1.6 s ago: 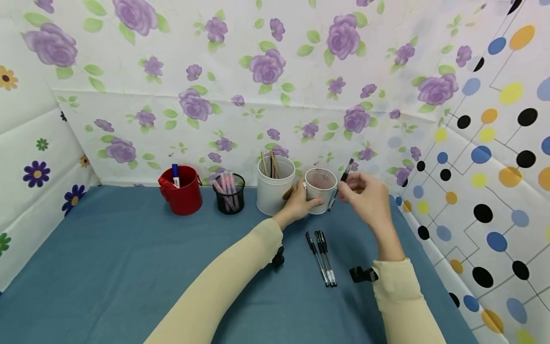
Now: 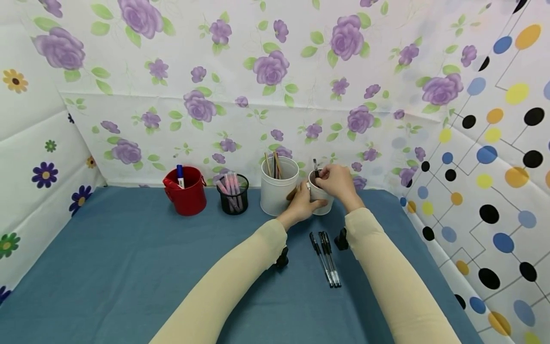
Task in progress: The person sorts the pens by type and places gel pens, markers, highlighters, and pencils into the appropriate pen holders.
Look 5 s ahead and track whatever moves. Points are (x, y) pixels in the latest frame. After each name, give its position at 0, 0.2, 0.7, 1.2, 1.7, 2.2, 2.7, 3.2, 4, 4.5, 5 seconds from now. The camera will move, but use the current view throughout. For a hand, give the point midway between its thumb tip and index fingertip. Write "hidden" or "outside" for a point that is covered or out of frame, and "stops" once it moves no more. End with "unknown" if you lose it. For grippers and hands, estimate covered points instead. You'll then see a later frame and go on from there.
black gel pen: (321, 259) (321, 259) (321, 259) (321, 259) (321, 259) (321, 258) (320, 258) (328, 246) (341, 174) (336, 154) (328, 166)
right hand: (315, 179) (315, 179) (322, 174) (324, 205) (316, 240) (315, 250) (313, 252) (322, 239) (337, 171) (333, 152) (325, 163)

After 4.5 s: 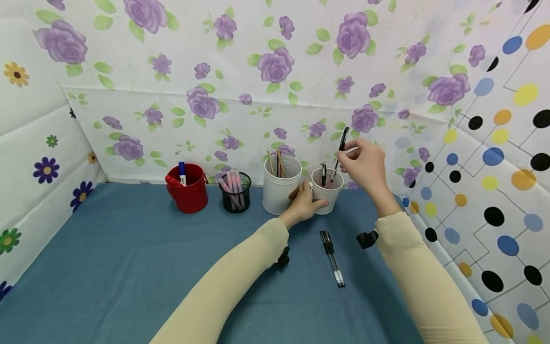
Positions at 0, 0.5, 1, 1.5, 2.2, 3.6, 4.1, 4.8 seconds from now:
black gel pen: (339, 154) (331, 165) (325, 171) (323, 175) (321, 176) hidden hidden hidden
right hand: (337, 152) (329, 163) (323, 172) (321, 176) (318, 180) (328, 234) (325, 255) (320, 257)

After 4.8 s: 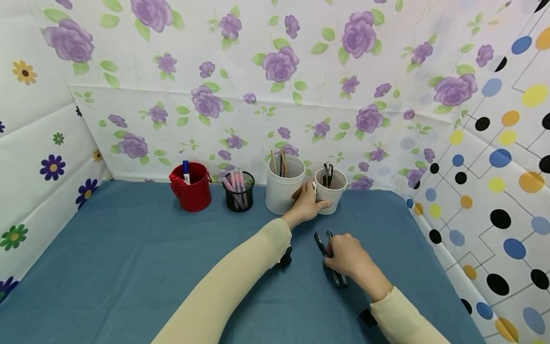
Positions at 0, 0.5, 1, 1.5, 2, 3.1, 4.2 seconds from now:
black gel pen: (327, 260) (326, 259) (339, 234) (345, 187) (345, 159) (333, 171) (332, 178)
right hand: (323, 257) (323, 257) (334, 234) (341, 191) (340, 163) (330, 174) (333, 173)

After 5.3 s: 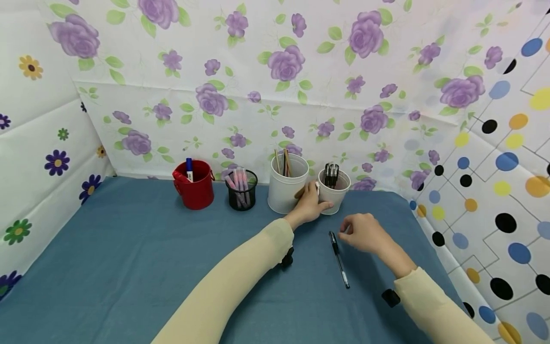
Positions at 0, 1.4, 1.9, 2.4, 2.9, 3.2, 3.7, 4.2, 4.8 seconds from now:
black gel pen: (339, 259) (343, 256) (346, 236) (348, 203) (349, 167) (344, 157) (336, 167) (333, 171) (332, 177)
right hand: (334, 233) (336, 251) (341, 232) (342, 200) (343, 167) (340, 157) (333, 167) (330, 174) (330, 175)

